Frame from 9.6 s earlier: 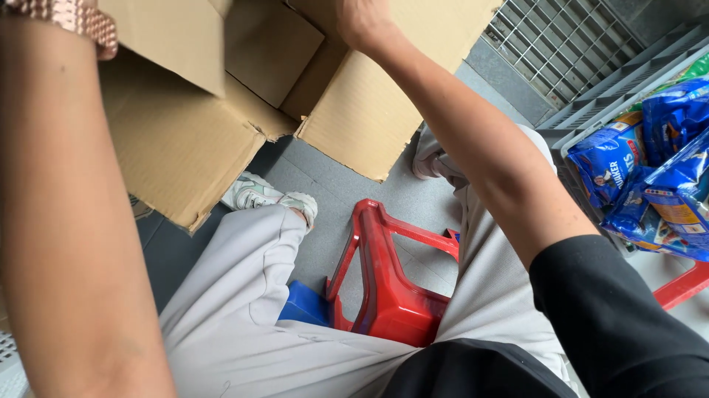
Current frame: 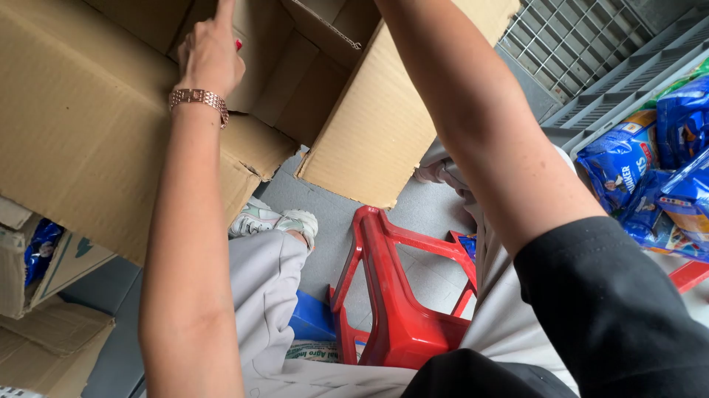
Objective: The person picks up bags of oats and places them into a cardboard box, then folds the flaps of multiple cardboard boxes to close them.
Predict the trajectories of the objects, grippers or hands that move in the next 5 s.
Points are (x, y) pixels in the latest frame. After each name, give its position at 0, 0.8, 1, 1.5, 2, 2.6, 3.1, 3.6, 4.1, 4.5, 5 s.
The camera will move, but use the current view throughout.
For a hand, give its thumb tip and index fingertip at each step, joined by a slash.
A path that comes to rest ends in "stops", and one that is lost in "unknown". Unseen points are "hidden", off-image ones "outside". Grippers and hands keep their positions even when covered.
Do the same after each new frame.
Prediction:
cardboard divider insert: hidden (278, 31) (248, 0) outside stops
large open cardboard box: (260, 72) (243, 88) (189, 94) (155, 86) (108, 48) (254, 7) (287, 31) (318, 53) (297, 59) (223, 140) (281, 224)
left hand: (227, 51)/outside (227, 81)/(201, 33) (211, 189)/(187, 155) (205, 209)/(190, 178) (229, 160)/(211, 124) (247, 120)/(243, 85) unknown

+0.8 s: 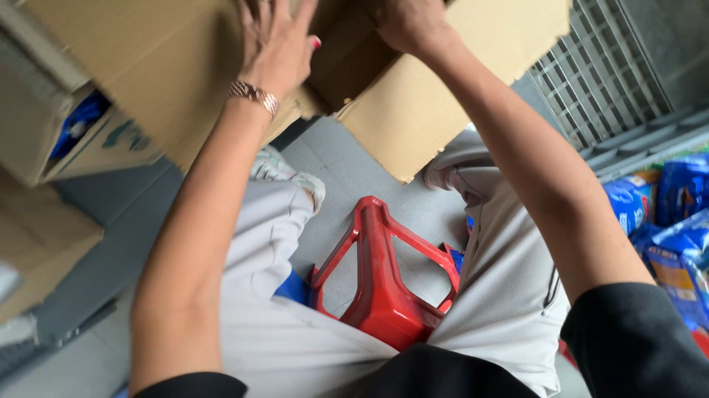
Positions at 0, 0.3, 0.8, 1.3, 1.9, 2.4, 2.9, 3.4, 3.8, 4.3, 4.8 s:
blue Quaker oats bag: hidden hidden outside outside outside outside outside outside outside (465, 389) outside
cardboard divider insert: (360, 17) outside outside stops
large open cardboard box: (327, 50) (292, 32) (268, 13) outside outside (399, 10) (417, 39) (409, 34) (330, 76) (331, 179) (331, 179)
left hand: (315, 38)/outside (270, 129)/(264, 88) (250, 148)/(250, 113) (298, 107)/(298, 67) (328, 77)/(337, 44) unknown
right hand: (381, 11)/(388, 4) outside (384, 127)/(392, 88) (457, 293)/(452, 281) (499, 304)/(500, 299) (547, 295)/(534, 291) outside/(704, 255) outside outside outside outside

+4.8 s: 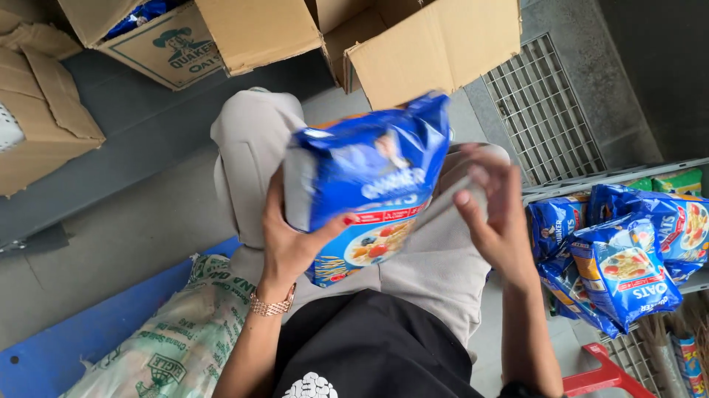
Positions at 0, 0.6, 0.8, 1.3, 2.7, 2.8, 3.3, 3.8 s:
blue Quaker oats bag: (366, 188) (391, 208) (400, 173) (460, 174) (415, 200) (423, 183) (421, 143) (437, 153)
left hand: (345, 214)/(308, 159) (372, 220)/(352, 165) (329, 180)/(312, 151) (354, 191)/(358, 173) (316, 170)/(326, 180) (327, 146)/(335, 154) (356, 94)/(367, 89) (371, 98)/(383, 95)
right hand: (454, 196)/(467, 162) (456, 190)/(443, 187) (470, 184)/(474, 189) (562, 155)/(555, 179) (493, 204)/(481, 189) (484, 200)/(481, 180) (461, 183)/(459, 171) (449, 187)/(461, 174)

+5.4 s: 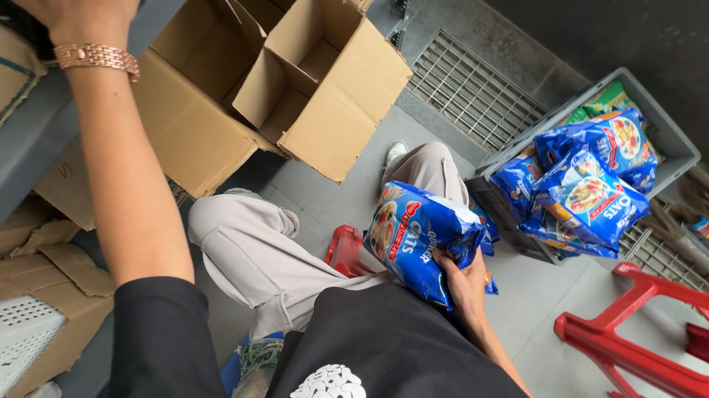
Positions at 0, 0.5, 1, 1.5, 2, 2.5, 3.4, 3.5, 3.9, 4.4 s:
blue Quaker oats bag: (423, 241) (431, 252) (372, 256) (383, 243) (368, 210) (356, 223) (271, 146) (249, 109) (255, 80) (282, 95)
right hand: (435, 252)/(451, 233) (437, 264)/(448, 238) (424, 286)/(412, 257) (417, 265)/(407, 238) (409, 221)/(408, 207) (389, 235)/(375, 228) (420, 171)/(437, 169) (420, 174)/(433, 176) (427, 171)/(436, 182) (425, 173)/(435, 185)

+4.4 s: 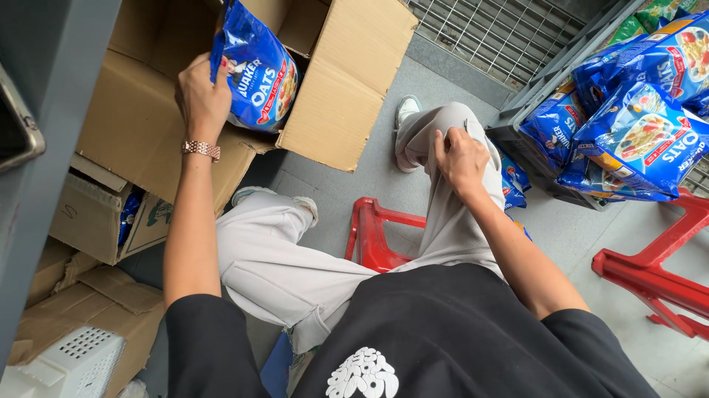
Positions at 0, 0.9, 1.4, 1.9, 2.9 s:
blue Quaker oats bag: (255, 72) (282, 94) (283, 97) (284, 95) (272, 83)
left hand: (226, 61)/(224, 62) (276, 108)/(271, 106) (283, 118)/(272, 122) (284, 120)/(262, 104) (203, 173)/(194, 162)
right hand: (437, 133)/(450, 145) (435, 133)/(446, 145) (433, 133)/(443, 143) (434, 133)/(443, 143) (529, 194)/(510, 200)

